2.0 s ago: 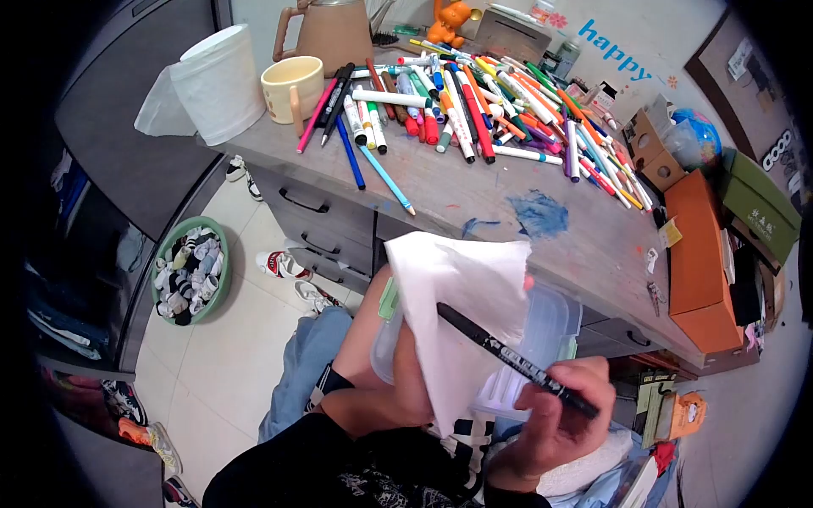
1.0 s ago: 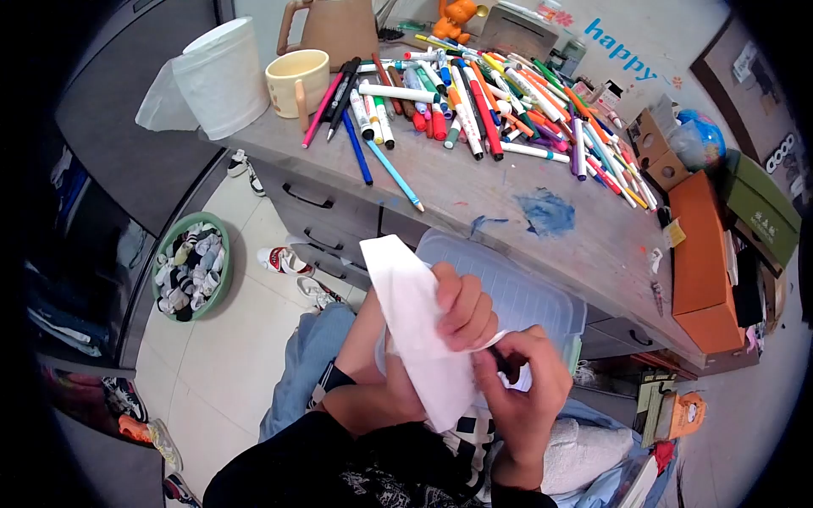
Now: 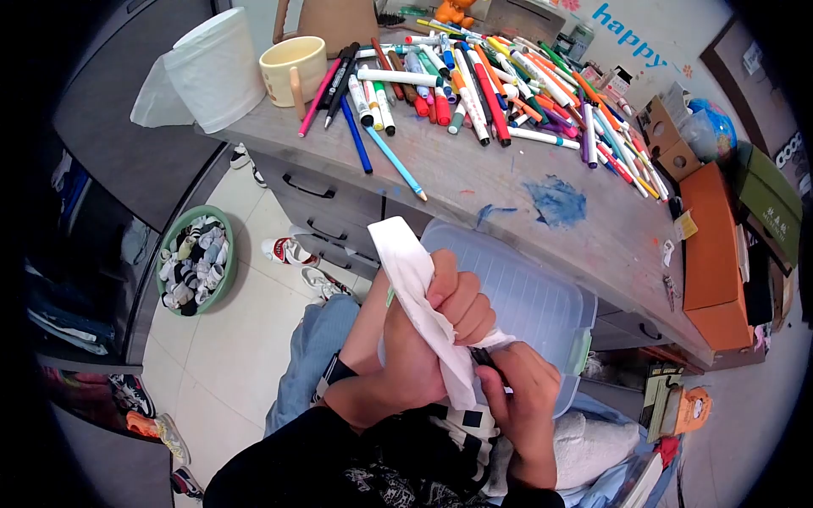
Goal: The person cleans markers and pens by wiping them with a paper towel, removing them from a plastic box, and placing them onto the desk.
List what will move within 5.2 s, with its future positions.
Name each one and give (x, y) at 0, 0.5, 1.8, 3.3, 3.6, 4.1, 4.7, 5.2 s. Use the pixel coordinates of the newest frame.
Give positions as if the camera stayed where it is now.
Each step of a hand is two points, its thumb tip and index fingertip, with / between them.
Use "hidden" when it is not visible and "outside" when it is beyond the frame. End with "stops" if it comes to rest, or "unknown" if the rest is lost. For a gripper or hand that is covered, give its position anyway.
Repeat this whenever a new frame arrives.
white paper towel: (423, 305) (413, 308) (478, 307) (306, 253) (307, 251) (309, 252) (313, 250) (302, 254)
black marker pen: (480, 356) (492, 356) (573, 362) (446, 304) (415, 286) stops
left hand: (445, 266)/(430, 303) (423, 261)/(418, 305) (420, 271)/(497, 273) (242, 240)/(289, 182) (237, 240)/(286, 174) (236, 240)/(285, 174) (254, 240)/(311, 187) (247, 251)/(295, 191)
right hand: (473, 369)/(491, 360) (505, 385)/(523, 380) (586, 414)/(621, 400) (457, 267)/(458, 293) (460, 269)/(450, 277) (489, 293)/(486, 283) (462, 250)/(466, 242) (416, 188)/(428, 177)

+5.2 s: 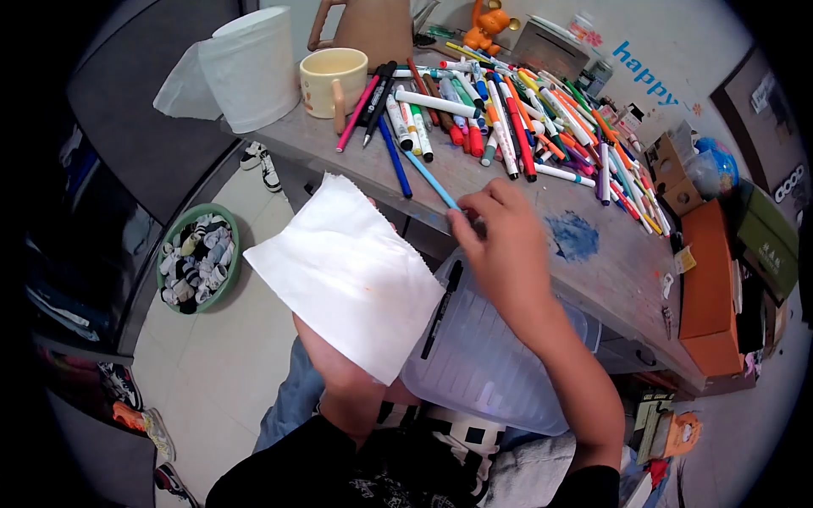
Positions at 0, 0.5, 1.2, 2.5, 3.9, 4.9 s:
white paper towel: (348, 273) (372, 285) (459, 373) (466, 362) (464, 353) (431, 347)
light blue pencil: (433, 183) (480, 235) (447, 329) hidden (492, 398) (511, 391)
left hand: (289, 265)/(344, 210) (321, 267)/(382, 220) (462, 349)/(469, 383) (461, 331)/(475, 377) (465, 313)/(466, 348) (426, 294)/(431, 334)
right hand: (457, 218)/(468, 209) (537, 284)/(542, 273) (474, 420)/(494, 415) (474, 422)/(495, 419) (483, 411)/(499, 404) (545, 414)/(551, 410)

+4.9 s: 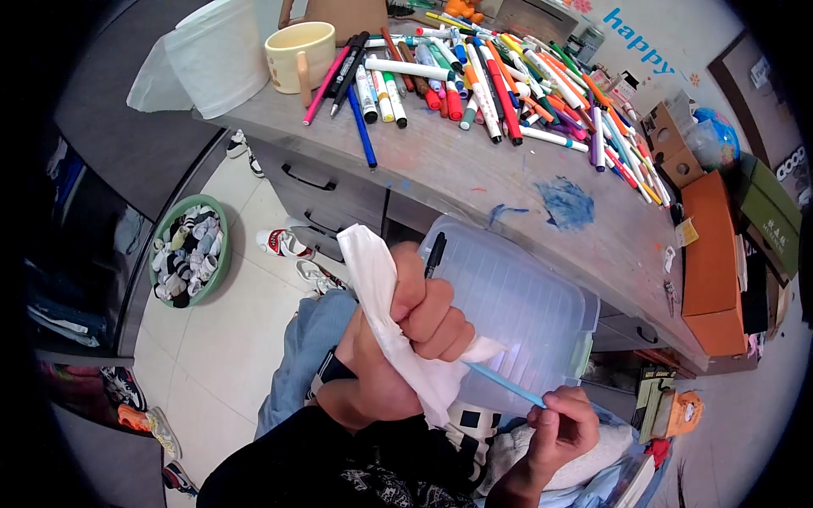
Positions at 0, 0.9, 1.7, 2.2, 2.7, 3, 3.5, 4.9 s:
white paper towel: (394, 330) (407, 317) (456, 303) (436, 332) (319, 338) (316, 327) (316, 317) (331, 275)
light blue pencil: (495, 378) (533, 394) (508, 382) (481, 380) (449, 376) (494, 340) (489, 294) (447, 247)
left hand: (384, 268)/(394, 315) (408, 254)/(415, 301) (420, 258)/(498, 241) (402, 271)/(439, 341) (291, 289)/(313, 334) (247, 260)/(267, 304) (263, 252)/(278, 286) (256, 247)/(298, 200)
right hand: (538, 401)/(544, 397) (585, 428)/(591, 414) (489, 390)/(504, 377) (473, 381)/(482, 371) (465, 398)/(476, 393) (501, 379)/(516, 377) (500, 317)/(516, 318) (464, 319)/(458, 306)

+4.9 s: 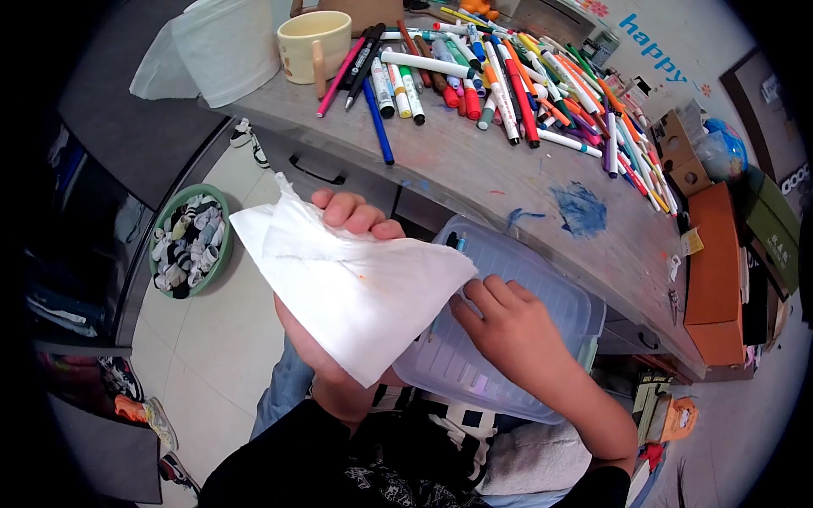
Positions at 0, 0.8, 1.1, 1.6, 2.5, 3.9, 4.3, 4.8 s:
white paper towel: (349, 279) (354, 282) (357, 279) (357, 276) (389, 329) (418, 313) (419, 313) (413, 311)
white marker with orange print: (504, 110) (504, 110) (505, 103) (525, 120) (481, 351) (486, 369) (485, 366) (486, 373)
left hand: (269, 248)/(315, 199) (286, 243)/(327, 204) (291, 236)/(338, 200) (283, 246)/(341, 193) (366, 281)/(411, 310) (415, 248)/(427, 312) (416, 241)/(425, 305) (411, 242)/(416, 294)
right hand: (476, 323)/(470, 309) (536, 178)/(548, 186) (514, 137)/(532, 141) (543, 172)/(563, 177) (467, 354)/(491, 336) (475, 380)/(496, 383) (481, 387)/(502, 388) (488, 400)/(506, 401)

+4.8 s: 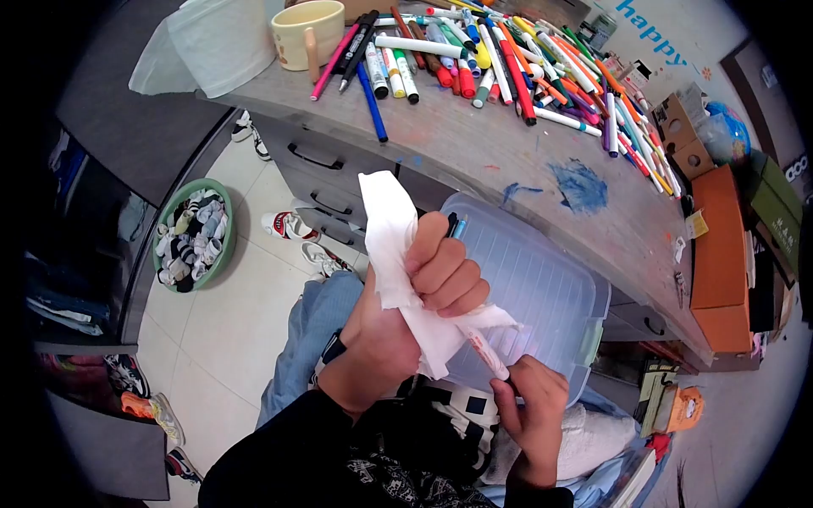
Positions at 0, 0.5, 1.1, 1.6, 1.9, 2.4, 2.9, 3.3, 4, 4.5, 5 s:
white paper towel: (404, 282) (422, 258) (481, 284) (512, 302) (504, 299) (501, 300) (479, 315) (460, 331) (416, 326) (448, 339) (462, 310)
white marker with orange print: (483, 349) (532, 347) (554, 362) (578, 354) (599, 345) (536, 291) (516, 304) (506, 315) (473, 320) (511, 331) (511, 306)
orange marker cap: hidden (498, 318) (505, 335) (518, 344) (546, 370) (539, 350) (535, 349) (529, 370) (533, 375) (540, 375) hidden
left hand: (401, 211)/(408, 264) (373, 215)/(441, 196) (435, 236)/(514, 219) (440, 250)/(522, 245) (416, 243)/(507, 235) (458, 268)/(533, 263) (461, 265)/(516, 284) (446, 268)/(495, 307) (399, 245)/(429, 273) (460, 276)/(483, 309) (422, 245)/(472, 277)
right hand: (488, 382)/(507, 383) (551, 376)/(553, 365) (587, 395)/(595, 360) (522, 349)/(537, 332) (549, 367)/(546, 355) (517, 347)/(539, 347) (515, 331)/(532, 350) (505, 360)/(526, 375) (489, 380)/(533, 374) (494, 380)/(537, 370) (561, 352)/(574, 352)

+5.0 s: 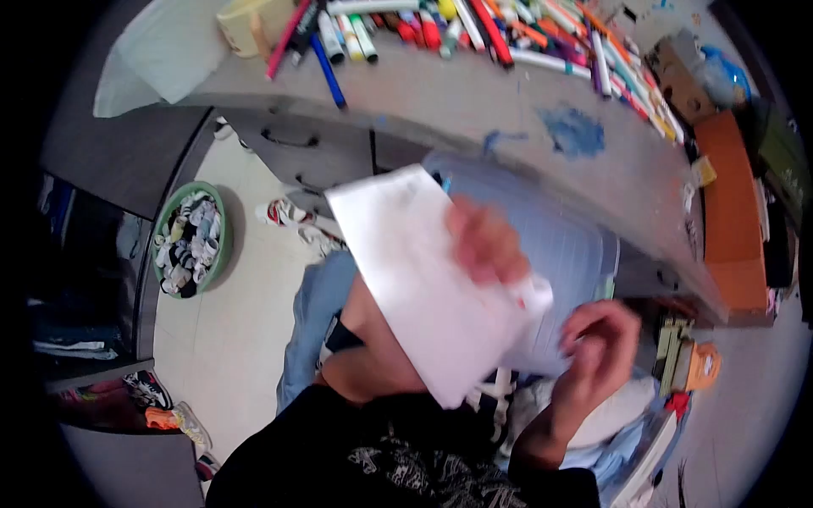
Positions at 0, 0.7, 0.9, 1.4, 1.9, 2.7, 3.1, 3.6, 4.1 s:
white paper towel: (432, 282) (364, 301) (365, 299) (360, 303) (382, 300) (457, 307) (469, 282) (484, 244) (481, 254)
white marker with orange print: (489, 273) (366, 252) (372, 258) (387, 263) (400, 256) (509, 251) (539, 244) (503, 232) (500, 250)
orange marker cap: hidden hidden hidden hidden hidden (578, 300) (573, 288) (526, 280) (531, 288)
left hand: (376, 210)/(440, 240) (306, 203)/(291, 238) (271, 241)/(293, 240) (280, 240)/(317, 237) (301, 228)/(336, 231) (377, 207)/(426, 209) (404, 197)/(471, 204) (476, 183)/(474, 201) (478, 198)/(469, 217)
right hand: (567, 320)/(582, 318) (434, 360)/(436, 341) (442, 343)/(444, 326) (438, 341)/(439, 322) (468, 446)/(449, 429) (568, 326)/(617, 298) (580, 304)/(609, 292) (522, 310)/(551, 296) (511, 308)/(554, 298)

